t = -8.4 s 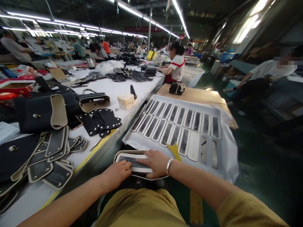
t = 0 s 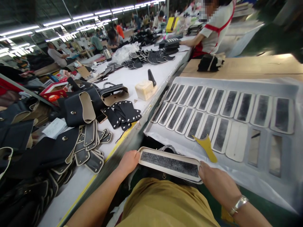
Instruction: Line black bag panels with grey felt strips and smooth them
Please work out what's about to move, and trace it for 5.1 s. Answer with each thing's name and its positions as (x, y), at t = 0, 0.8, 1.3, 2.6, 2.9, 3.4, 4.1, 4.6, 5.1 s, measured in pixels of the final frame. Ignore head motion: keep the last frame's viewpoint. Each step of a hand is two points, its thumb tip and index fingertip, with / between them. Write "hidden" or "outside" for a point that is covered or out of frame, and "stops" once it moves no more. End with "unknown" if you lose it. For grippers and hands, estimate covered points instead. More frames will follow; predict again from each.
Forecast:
left hand: (139, 152)/(138, 160) (142, 155)/(138, 161) (141, 155)/(136, 162) (140, 155)/(139, 162) (141, 154)/(136, 160) (139, 148)/(140, 158) (143, 152)/(141, 159) (143, 152)/(138, 154) (155, 155)/(155, 146)
right hand: (201, 168)/(201, 169) (202, 169)/(201, 170) (203, 171)/(201, 169) (203, 170)/(201, 167) (203, 170)/(201, 168) (208, 176)/(201, 170) (205, 170)/(202, 169) stops

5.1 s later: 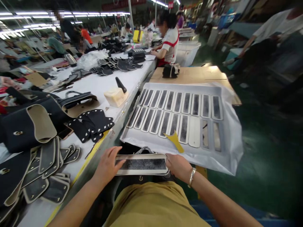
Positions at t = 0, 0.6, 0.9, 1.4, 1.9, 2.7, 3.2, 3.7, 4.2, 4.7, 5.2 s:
black bag liner with grey felt strip on cream base: (142, 165) (136, 165) (136, 164) (135, 165) (135, 165) (135, 164) (135, 164) (135, 164) (134, 162) (138, 165) (138, 163)
black leather bag shell with beige trim: (142, 178) (136, 175) (136, 174) (135, 174) (135, 174) (135, 174) (135, 174) (135, 174) (133, 173) (137, 174) (138, 176)
left hand: (125, 160)/(125, 151) (158, 183)/(161, 167) (159, 180)/(159, 165) (155, 178)/(160, 166) (155, 172)/(160, 165) (154, 170)/(159, 164) (155, 170)/(159, 164) (155, 177)/(159, 164) (145, 174)/(147, 154) (113, 161)/(110, 161) (118, 158)/(121, 152)

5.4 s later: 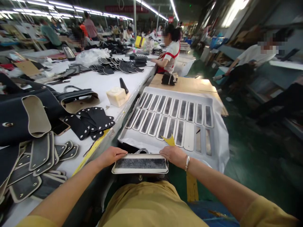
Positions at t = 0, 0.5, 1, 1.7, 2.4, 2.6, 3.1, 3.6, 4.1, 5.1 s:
black leather bag shell with beige trim: (141, 177) (142, 178) (140, 177) (139, 177) (140, 181) (140, 181) (139, 176) (140, 171) stops
left hand: (126, 154)/(128, 153) (125, 155)/(128, 156) (122, 155)/(127, 154) (120, 155)/(124, 155) (121, 158)/(124, 159) (123, 155)/(119, 161) (122, 156)/(125, 158) (133, 155)/(141, 153) (142, 154)/(146, 154) (144, 157)/(150, 155)
right hand: (161, 154)/(160, 155) (162, 155)/(163, 158) (162, 153)/(162, 156) (162, 153)/(161, 156) (163, 159)/(164, 161) (165, 162)/(161, 159) (165, 163)/(159, 156) (157, 148)/(155, 151) (154, 151)/(151, 155) (155, 153)/(150, 155)

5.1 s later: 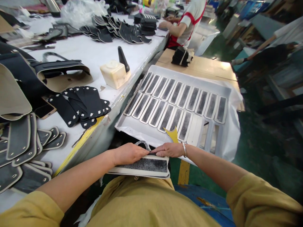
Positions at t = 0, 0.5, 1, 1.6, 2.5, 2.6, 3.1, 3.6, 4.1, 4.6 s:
black leather bag shell with beige trim: (138, 177) (137, 178) (136, 178) (134, 176) (132, 174) (132, 174) (136, 175) (140, 179) (141, 180) (140, 182)
left hand: (142, 157)/(149, 155) (142, 158)/(150, 157) (132, 156)/(140, 155) (122, 155)/(131, 154) (111, 150)/(117, 149) (110, 149)/(116, 149) (111, 149)/(116, 149) (152, 181)/(154, 178) (152, 181)/(154, 179) (149, 183)/(153, 178)
right hand: (157, 156)/(150, 154) (154, 158)/(147, 157) (148, 156)/(141, 156) (137, 155)/(132, 153) (117, 153)/(119, 156) (114, 154)/(118, 158) (142, 154)/(139, 156) (170, 186)/(167, 179) (166, 182)/(167, 184) (164, 184)/(164, 181)

